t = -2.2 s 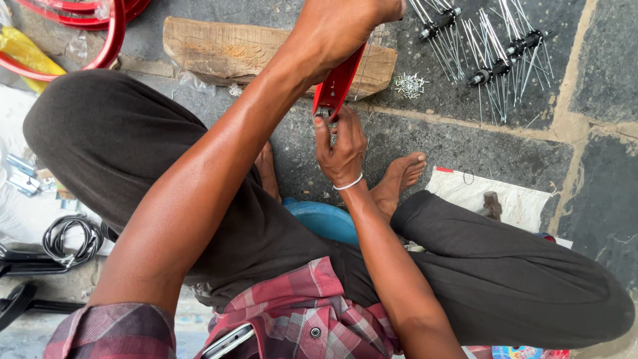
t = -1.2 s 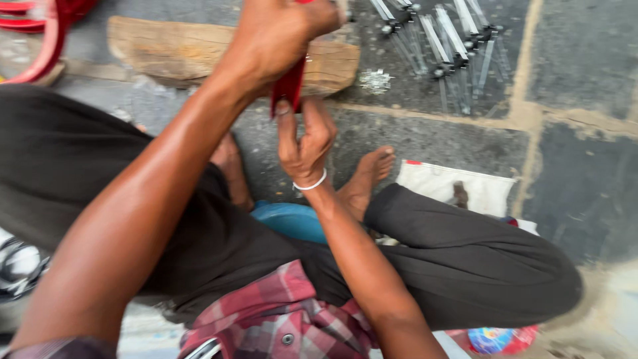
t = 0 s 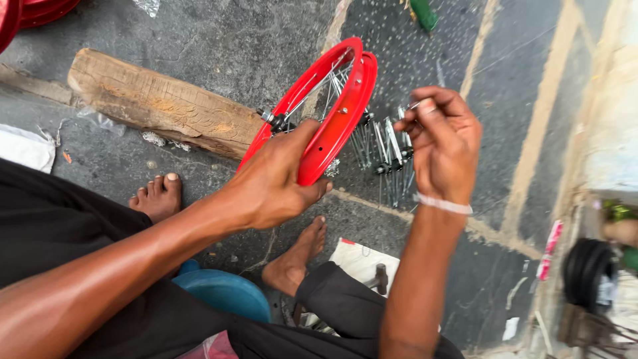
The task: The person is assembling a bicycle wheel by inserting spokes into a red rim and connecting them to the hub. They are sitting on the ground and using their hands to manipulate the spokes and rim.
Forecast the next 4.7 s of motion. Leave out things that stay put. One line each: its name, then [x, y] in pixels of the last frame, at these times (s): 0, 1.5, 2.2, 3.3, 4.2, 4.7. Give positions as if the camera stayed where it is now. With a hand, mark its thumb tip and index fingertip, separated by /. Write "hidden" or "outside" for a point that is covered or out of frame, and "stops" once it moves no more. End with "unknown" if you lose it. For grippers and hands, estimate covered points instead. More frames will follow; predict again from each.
red wheel rim with hub and spokes: [311, 118] [322, 136] [315, 141] [327, 149] [316, 145] [318, 144]
left hand: [328, 187]/[318, 143] [327, 140]/[330, 106] [292, 118]/[291, 85] [299, 125]/[297, 90] [289, 128]/[287, 88] [327, 180]/[318, 145]
right hand: [421, 113]/[420, 104] [322, 147]/[312, 126] [287, 139]/[282, 124] [308, 147]/[302, 131] [284, 146]/[286, 122] [314, 172]/[310, 162]

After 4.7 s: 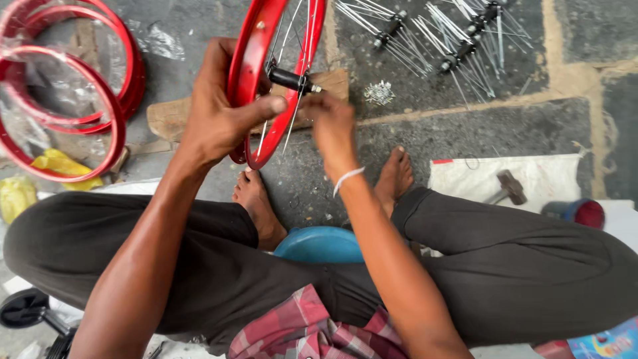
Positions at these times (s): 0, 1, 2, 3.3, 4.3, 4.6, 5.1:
red wheel rim with hub and spokes: [277, 72] [260, 67] [257, 69] [246, 81] [269, 44] [275, 56] [258, 69]
small silver spoke nipple: hidden hidden hidden hidden hidden [287, 29] [269, 61]
left hand: [274, 95]/[248, 67] [282, 96]/[247, 49] [282, 89]/[262, 40] [267, 94]/[244, 51] [305, 100]/[276, 40] [309, 106]/[285, 54] [303, 106]/[286, 58]
right hand: [314, 107]/[305, 99] [278, 100]/[279, 64] [279, 69]/[275, 59] [408, 54]/[405, 55] [384, 41]/[383, 45] [297, 22]/[289, 8] [273, 54]/[258, 26]

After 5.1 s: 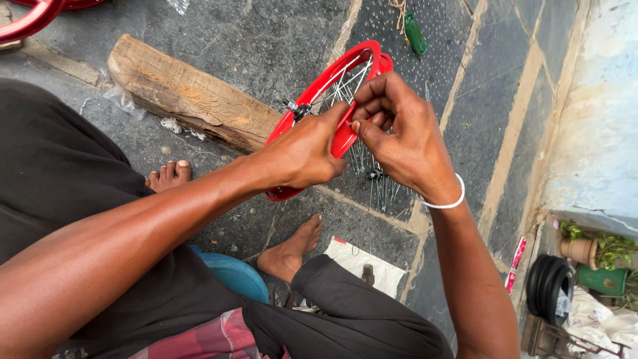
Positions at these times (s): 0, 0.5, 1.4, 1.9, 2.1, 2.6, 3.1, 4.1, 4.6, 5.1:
red wheel rim with hub and spokes: [327, 116] [321, 116] [322, 114] [332, 113] [334, 116] [336, 116] [326, 113] [332, 120] [338, 131] [334, 129]
left hand: [339, 163]/[343, 119] [336, 160]/[343, 120] [335, 157]/[344, 119] [341, 154]/[351, 113] [343, 153]/[352, 115] [349, 152]/[353, 93] [349, 144]/[350, 82] [347, 114]/[336, 102] [338, 102]/[341, 82] [338, 102]/[341, 78]
right hand: [356, 122]/[361, 99] [355, 125]/[359, 117] [353, 124]/[356, 122] [357, 119]/[365, 119] [360, 116]/[369, 118] [284, 188]/[295, 191] [273, 187]/[282, 182] [346, 142]/[342, 134] [320, 116]/[309, 105] [319, 117]/[311, 99]

